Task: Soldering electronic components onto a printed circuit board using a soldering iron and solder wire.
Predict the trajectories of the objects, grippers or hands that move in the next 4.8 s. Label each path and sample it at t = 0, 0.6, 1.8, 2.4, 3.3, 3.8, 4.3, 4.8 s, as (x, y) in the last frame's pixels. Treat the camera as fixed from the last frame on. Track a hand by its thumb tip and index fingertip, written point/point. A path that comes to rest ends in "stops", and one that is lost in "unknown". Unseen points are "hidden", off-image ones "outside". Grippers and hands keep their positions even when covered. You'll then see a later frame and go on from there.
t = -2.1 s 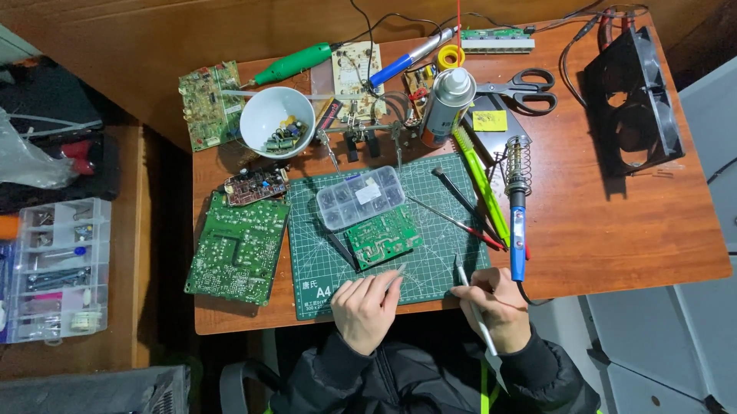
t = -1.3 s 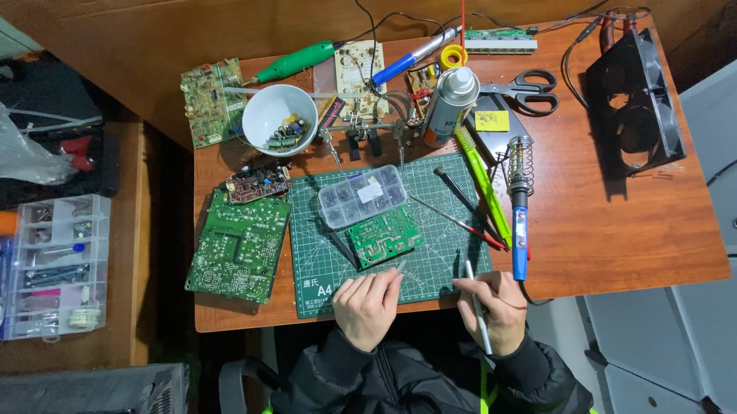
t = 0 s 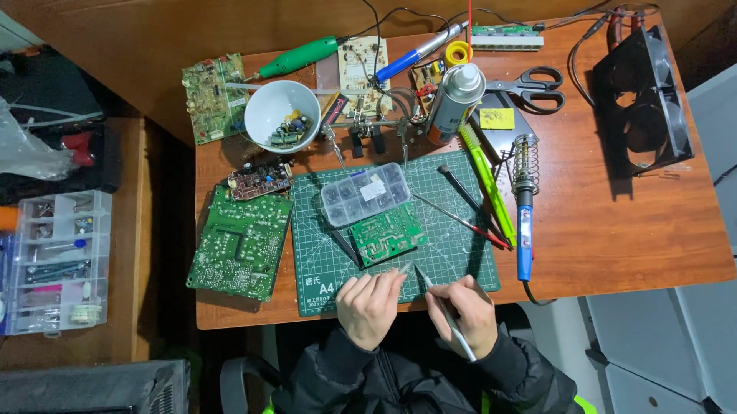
right hand: (428, 296)/(432, 295) (423, 299)/(436, 308) (423, 293)/(437, 307) (423, 284)/(436, 301) (425, 291)/(435, 304) (427, 292)/(439, 304) stops

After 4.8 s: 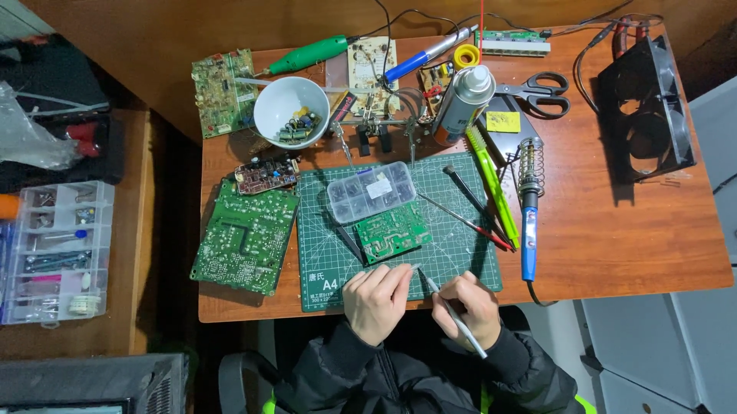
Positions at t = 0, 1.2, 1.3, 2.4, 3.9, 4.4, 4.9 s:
left hand: (411, 270)/(409, 270) (412, 267)/(411, 268) (411, 267)/(411, 268) (412, 268)/(410, 268) (382, 253)/(377, 258) (384, 256)/(375, 258) (387, 258)/(374, 247)

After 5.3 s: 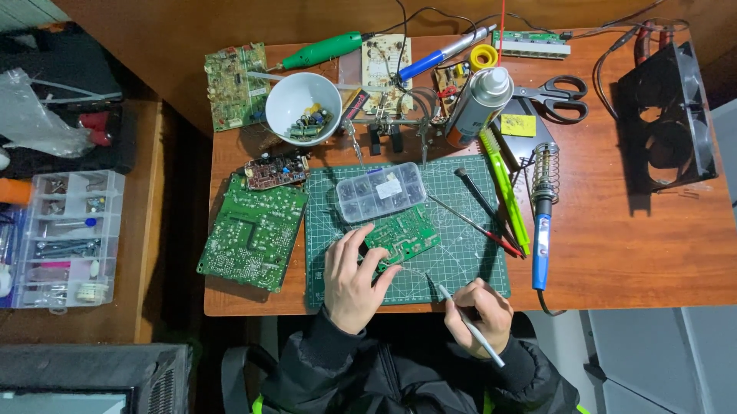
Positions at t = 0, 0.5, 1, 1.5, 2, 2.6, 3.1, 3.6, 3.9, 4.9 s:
silver craft knife: (465, 320) (464, 319) (465, 320) (464, 320) (463, 320) (463, 320) (463, 320) (462, 320) (462, 320) (481, 294)
left hand: (397, 262)/(383, 259) (396, 262)/(380, 267) (397, 261)/(385, 251) (396, 262)/(387, 244) (396, 262)/(388, 245) (395, 262)/(398, 243) (397, 262)/(385, 251) (397, 262)/(388, 248) (397, 262)/(387, 249) (397, 261)/(385, 258)
right hand: (448, 299)/(461, 313) (447, 298)/(462, 313) (446, 300)/(460, 313) (447, 299)/(459, 312) (447, 299)/(459, 311) (446, 298)/(460, 313) (446, 301)/(461, 313) (445, 300)/(458, 313) (446, 300)/(461, 312) (472, 291)/(479, 285)

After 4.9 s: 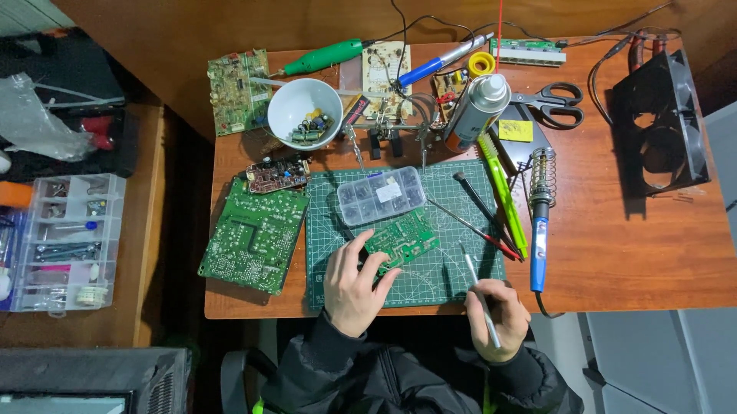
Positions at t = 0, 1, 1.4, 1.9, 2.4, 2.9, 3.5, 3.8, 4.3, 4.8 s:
silver craft knife: (480, 297) (497, 268) (493, 263) stops
blue soldering iron with black grip: (539, 229) (539, 229) (539, 229) (539, 229) (544, 240) (520, 313) (473, 293) (473, 296) (472, 309) (475, 318)
left hand: (397, 265)/(384, 261) (395, 263)/(380, 261) (395, 263)/(381, 261) (395, 265)/(381, 262) (394, 265)/(375, 275) (392, 265)/(376, 273) (387, 266)/(382, 253) (393, 267)/(384, 252) (395, 269)/(385, 246) (395, 278)/(388, 253)
right hand: (471, 294)/(478, 289) (502, 278)/(501, 267) (502, 271)/(495, 258) (502, 256)/(565, 231) (534, 253)/(558, 221) (516, 315)/(511, 292) (452, 280)/(464, 272) (457, 289)/(465, 271) (452, 310)/(464, 285) (456, 319)/(468, 295)

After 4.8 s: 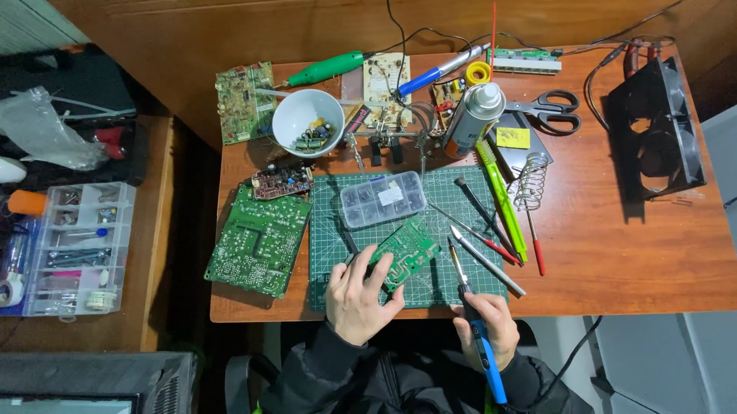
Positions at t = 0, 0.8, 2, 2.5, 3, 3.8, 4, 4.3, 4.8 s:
blue soldering iron with black grip: (476, 321) (475, 294) (483, 309) (467, 308) stops
left hand: (397, 281)/(389, 257) (384, 280)/(356, 248) (406, 274)/(385, 241) (392, 266)/(383, 237) stops
right hand: (456, 322)/(468, 298) (457, 291)/(466, 269) (461, 300)/(467, 286) (446, 295)/(459, 292) (447, 295)/(456, 291) (445, 287)/(460, 292) stops

